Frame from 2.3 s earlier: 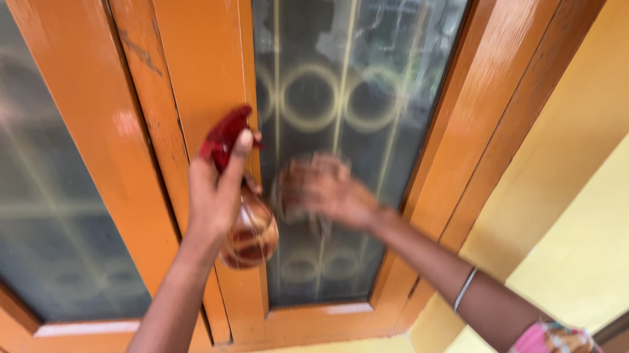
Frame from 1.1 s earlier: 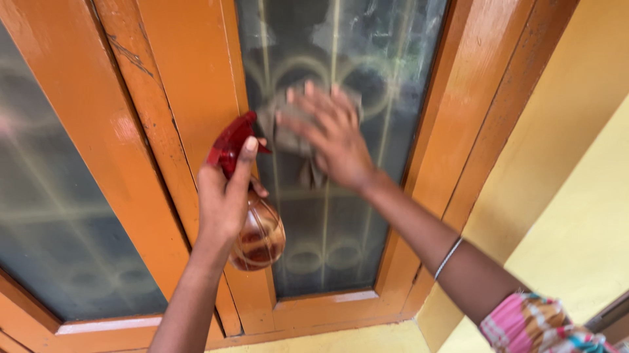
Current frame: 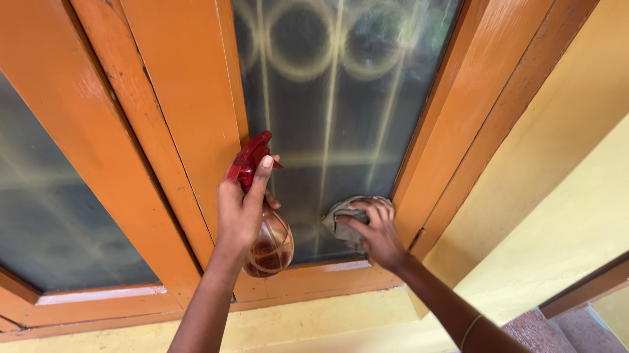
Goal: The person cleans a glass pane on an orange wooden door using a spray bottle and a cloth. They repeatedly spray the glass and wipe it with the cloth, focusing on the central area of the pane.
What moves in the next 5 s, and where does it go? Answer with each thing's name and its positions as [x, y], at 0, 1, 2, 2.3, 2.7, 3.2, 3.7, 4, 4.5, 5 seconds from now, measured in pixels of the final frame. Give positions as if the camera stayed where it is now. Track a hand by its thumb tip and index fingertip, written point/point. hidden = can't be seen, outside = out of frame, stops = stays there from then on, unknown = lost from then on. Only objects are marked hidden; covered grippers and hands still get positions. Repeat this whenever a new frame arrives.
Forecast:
amber spray bottle with red trigger head: [265, 214] [286, 237] [271, 241] [265, 243] [255, 246] [249, 247] [257, 248] [266, 250] [282, 253] [285, 247]
grey-brown cleaning cloth: [349, 221] [353, 235] [334, 188] [309, 254] [303, 195] [291, 248] [290, 251] [294, 268] [354, 263] [344, 229]
left hand: [269, 158]/[274, 158] [290, 189]/[288, 185] [273, 202]/[269, 193] [262, 205]/[257, 195] [255, 211]/[250, 201] [253, 214]/[250, 205] [264, 217]/[262, 211] [272, 223]/[270, 217] [290, 222]/[289, 216] [293, 215]/[291, 208]
right hand: [362, 227]/[339, 214] [373, 242]/[343, 227] [348, 203]/[328, 179] [319, 261]/[295, 251] [327, 213]/[298, 191] [307, 257]/[280, 244] [287, 261]/[271, 247] [290, 276]/[279, 262] [372, 276]/[353, 251] [364, 240]/[345, 218]

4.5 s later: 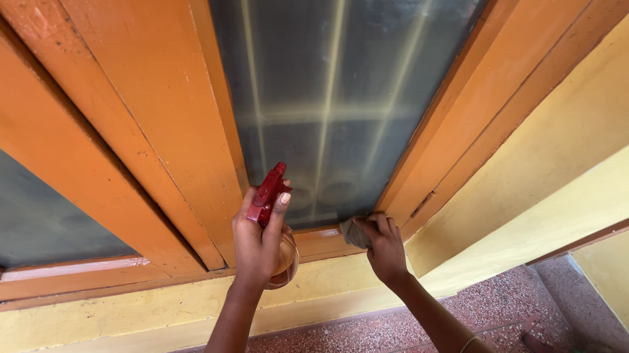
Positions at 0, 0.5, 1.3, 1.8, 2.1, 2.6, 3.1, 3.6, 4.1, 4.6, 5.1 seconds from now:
amber spray bottle with red trigger head: [277, 231] [281, 226] [291, 216] [284, 228] [283, 229] [283, 223] [300, 161] [326, 48] [325, 52] [303, 103] [253, 138]
grey-brown cleaning cloth: [357, 231] [349, 196] [335, 207] [335, 200] [313, 233] [364, 198] [362, 192] outside [417, 84] outside [368, 32]
left hand: [287, 194]/[284, 185] [290, 186]/[287, 176] [305, 166]/[300, 153] [294, 183]/[289, 170] [295, 186]/[292, 174] [295, 176]/[291, 164] [324, 69]/[316, 58] outside outside outside [266, 74]/[268, 57]
right hand: [377, 244]/[357, 218] [372, 209]/[351, 184] [353, 215]/[328, 191] [357, 214]/[329, 188] [331, 244]/[303, 221] [389, 213]/[364, 181] [388, 195]/[345, 179] [494, 21]/outside [419, 68]/[420, 17] [465, 13]/outside [370, 69]/[366, 16]

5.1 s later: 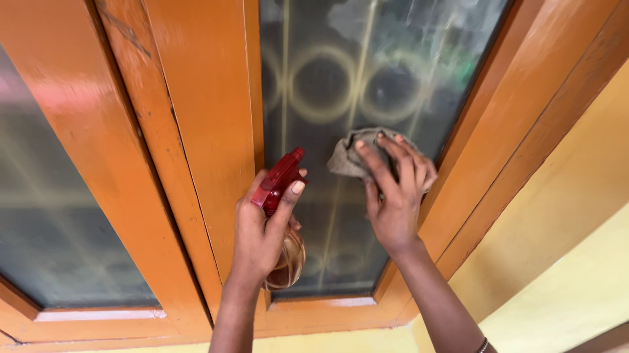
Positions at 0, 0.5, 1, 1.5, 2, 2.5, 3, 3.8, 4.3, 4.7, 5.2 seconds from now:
amber spray bottle with red trigger head: [285, 224] [278, 266] [272, 278] [260, 308] [279, 307] [292, 299] [280, 320] [313, 332] [322, 351] [296, 345] [268, 333]
grey-brown cleaning cloth: [366, 157] [328, 283] [333, 182] [312, 268] [349, 297] [365, 253] [348, 310] [369, 317] [398, 313] [368, 310] [293, 316]
left hand: [298, 186]/[299, 172] [290, 237]/[289, 226] [284, 249]/[282, 239] [273, 281]/[271, 276] [290, 279]/[290, 271] [305, 274]/[301, 265] [294, 293]/[291, 290] [337, 310]/[327, 304] [355, 323]/[345, 320] [319, 316]/[312, 313] [280, 304]/[278, 299]
right hand: [368, 178]/[363, 150] [329, 289]/[309, 273] [343, 202]/[341, 168] [299, 277]/[282, 266] [348, 307]/[327, 301] [380, 271]/[363, 246] [354, 321]/[343, 299] [375, 321]/[374, 295] [397, 315]/[406, 293] [372, 316]/[377, 293] [302, 321]/[294, 300]

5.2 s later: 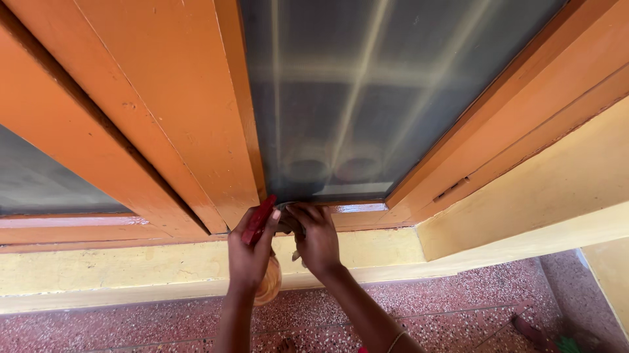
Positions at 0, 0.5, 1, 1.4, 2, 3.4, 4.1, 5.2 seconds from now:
amber spray bottle with red trigger head: [263, 247] [276, 244] [272, 249] [281, 243] [345, 168] [588, 56] outside [470, 149]
grey-brown cleaning cloth: [292, 224] [367, 215] [315, 225] [376, 230] [533, 118] outside outside outside
left hand: [277, 216]/[273, 208] [291, 208]/[288, 205] [287, 215]/[284, 208] [298, 202]/[294, 191] [455, 75]/[410, 71] outside unknown
right hand: [303, 229]/[293, 207] [377, 232]/[371, 203] [334, 239]/[318, 208] [381, 228]/[383, 202] [548, 105]/[618, 33] outside unknown

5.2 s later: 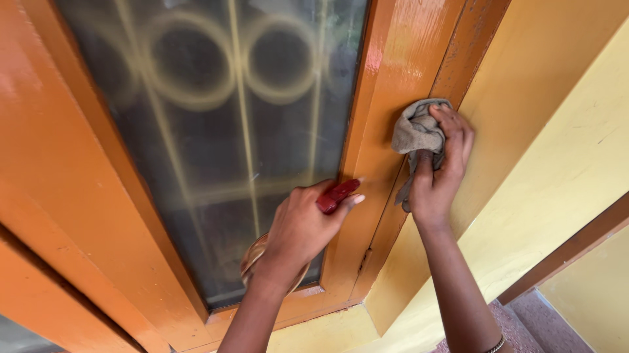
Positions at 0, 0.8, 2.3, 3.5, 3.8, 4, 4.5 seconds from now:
amber spray bottle with red trigger head: [298, 235] [290, 268] [283, 293] [288, 317] [299, 319] [309, 322] [309, 312]
grey-brown cleaning cloth: [420, 135] [375, 197] [354, 241] [368, 261] [382, 283] [395, 292] [375, 264]
left hand: [361, 199]/[348, 190] [310, 231]/[305, 227] [308, 260]/[303, 253] [323, 287]/[316, 274] [346, 289]/[331, 286] [351, 293]/[341, 288] [342, 285]/[331, 278]
right hand: [428, 156]/[431, 113] [383, 216]/[386, 187] [369, 256]/[356, 230] [367, 266]/[382, 248] [384, 280]/[403, 264] [397, 293]/[415, 276] [377, 269]/[390, 250]

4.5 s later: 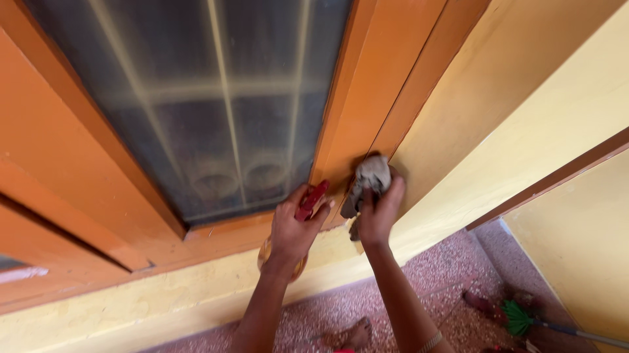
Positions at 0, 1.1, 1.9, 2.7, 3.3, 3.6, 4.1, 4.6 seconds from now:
amber spray bottle with red trigger head: [295, 229] [272, 218] [246, 234] [238, 234] [201, 246] [187, 236] [157, 217] [141, 127]
grey-brown cleaning cloth: [368, 184] [329, 192] [351, 204] [338, 199] [307, 191] [309, 138] [294, 192] outside
left hand: [332, 203]/[320, 196] [300, 188]/[294, 185] [277, 207]/[268, 201] [270, 208]/[262, 205] [230, 213]/[222, 210] [212, 197]/[205, 192] [182, 162]/[186, 162] outside/[211, 42]
right hand: [369, 189]/[386, 170] [329, 200]/[335, 182] [344, 204]/[367, 198] [338, 210]/[346, 195] [325, 187]/[324, 180] [316, 156]/[323, 136] [308, 194]/[302, 173] outside

